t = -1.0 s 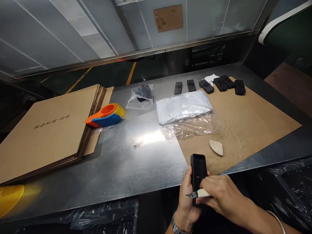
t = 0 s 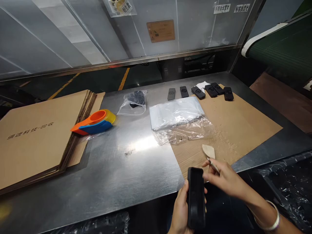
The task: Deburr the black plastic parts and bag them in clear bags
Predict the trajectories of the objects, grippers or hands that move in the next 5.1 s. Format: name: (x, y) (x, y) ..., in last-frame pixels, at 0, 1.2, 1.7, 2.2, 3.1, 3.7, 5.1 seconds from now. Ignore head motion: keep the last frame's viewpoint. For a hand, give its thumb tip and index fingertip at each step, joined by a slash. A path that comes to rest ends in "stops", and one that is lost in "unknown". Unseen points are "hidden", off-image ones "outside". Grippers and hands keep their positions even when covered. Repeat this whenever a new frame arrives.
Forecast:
black plastic shell: (196, 198) (193, 160) (194, 154) stops
utility knife: (215, 168) (230, 136) stops
small clear plastic bag: hidden hidden hidden hidden (193, 158) (196, 166) (187, 156)
left hand: (189, 178)/(203, 187) (190, 153)/(185, 147) (183, 142)/(185, 137) (183, 123)/(177, 119) (183, 145)/(196, 152) (190, 156)/(198, 162) (179, 158)/(179, 161)
right hand: (202, 175)/(201, 170) (228, 136)/(228, 134) (186, 125)/(184, 120) (183, 121)/(184, 121) (199, 140)/(199, 145) (203, 147)/(208, 154) (196, 155)/(197, 159)

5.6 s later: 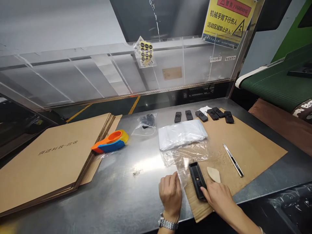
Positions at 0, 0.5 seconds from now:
black plastic shell: (198, 181) (204, 211)
small clear plastic bag: (183, 171) (195, 182)
left hand: (175, 178)/(178, 174) (187, 187)/(191, 186)
right hand: (206, 183)/(207, 187) (209, 207)/(211, 219)

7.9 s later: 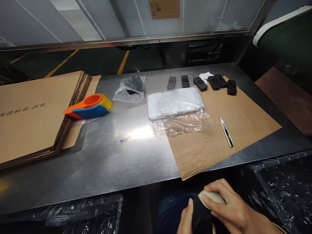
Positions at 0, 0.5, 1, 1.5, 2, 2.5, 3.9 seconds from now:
black plastic shell: (201, 217) (205, 220) (200, 216) (196, 206) (197, 208) (182, 195) (190, 173)
beige wedge-shaped pad: (211, 198) (204, 196) (210, 206) (212, 171) (211, 194) (202, 169) (203, 143)
left hand: (186, 204)/(198, 200) (196, 205)/(202, 198) (186, 209)/(194, 198) (180, 190)/(200, 182) (193, 222)/(207, 198) (172, 192)/(192, 179) (193, 178)/(182, 159)
right hand: (218, 208)/(199, 196) (216, 209)/(199, 197) (212, 211)/(195, 201) (214, 175)/(205, 164) (214, 201)/(198, 186) (205, 175)/(195, 165) (191, 170)/(189, 151)

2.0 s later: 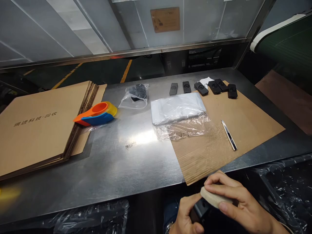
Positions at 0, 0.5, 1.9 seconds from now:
black plastic shell: (204, 213) (188, 201) (195, 178)
beige wedge-shaped pad: (216, 198) (207, 174) (206, 148)
left hand: (200, 227)/(213, 203) (178, 197)/(197, 184) (198, 183)/(186, 165)
right hand: (220, 206)/(204, 191) (210, 179)/(200, 170) (196, 175)/(192, 156)

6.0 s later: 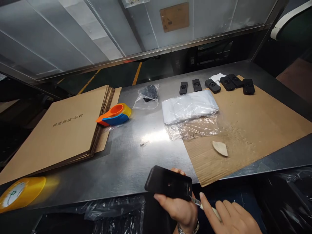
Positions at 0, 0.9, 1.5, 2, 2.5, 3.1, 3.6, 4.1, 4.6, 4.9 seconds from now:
black plastic shell: (169, 183) (178, 181) (180, 180) (181, 184) (183, 181) (186, 179) (190, 179) (193, 178) (195, 174) (204, 177)
utility knife: (211, 210) (223, 202) (225, 202) (221, 204) (221, 200) (219, 199) (223, 219) (219, 204) (227, 197) (212, 201)
left hand: (153, 194)/(171, 173) (165, 176)/(183, 172) (166, 175)/(186, 170) (167, 184)/(187, 173) (169, 175)/(190, 172) (173, 172)/(192, 171) unknown
right hand: (219, 207)/(203, 191) (222, 207)/(209, 188) (222, 207)/(210, 189) (223, 208)/(211, 190) (225, 205)/(213, 191) (221, 201)/(220, 203) (214, 202)/(218, 225) (216, 202)/(205, 194) (216, 194)/(217, 202) (208, 197)/(214, 204)

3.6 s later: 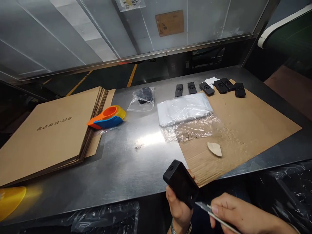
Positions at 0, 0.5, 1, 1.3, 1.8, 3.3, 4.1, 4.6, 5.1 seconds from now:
black plastic shell: (185, 180) (188, 179) (190, 175) (199, 177) (204, 182) (206, 196) (201, 181) (199, 156) (202, 150)
utility knife: (217, 218) (213, 204) (220, 196) (207, 201) (209, 200) (225, 170) (239, 143) (250, 136) (250, 136)
right hand: (209, 202)/(213, 225) (210, 202)/(200, 195) (210, 194)/(211, 202) (203, 197)/(209, 204) (205, 191)/(211, 198) (211, 160)/(214, 173) (233, 142)/(234, 140) (216, 135)/(212, 136) (193, 115)/(193, 112)

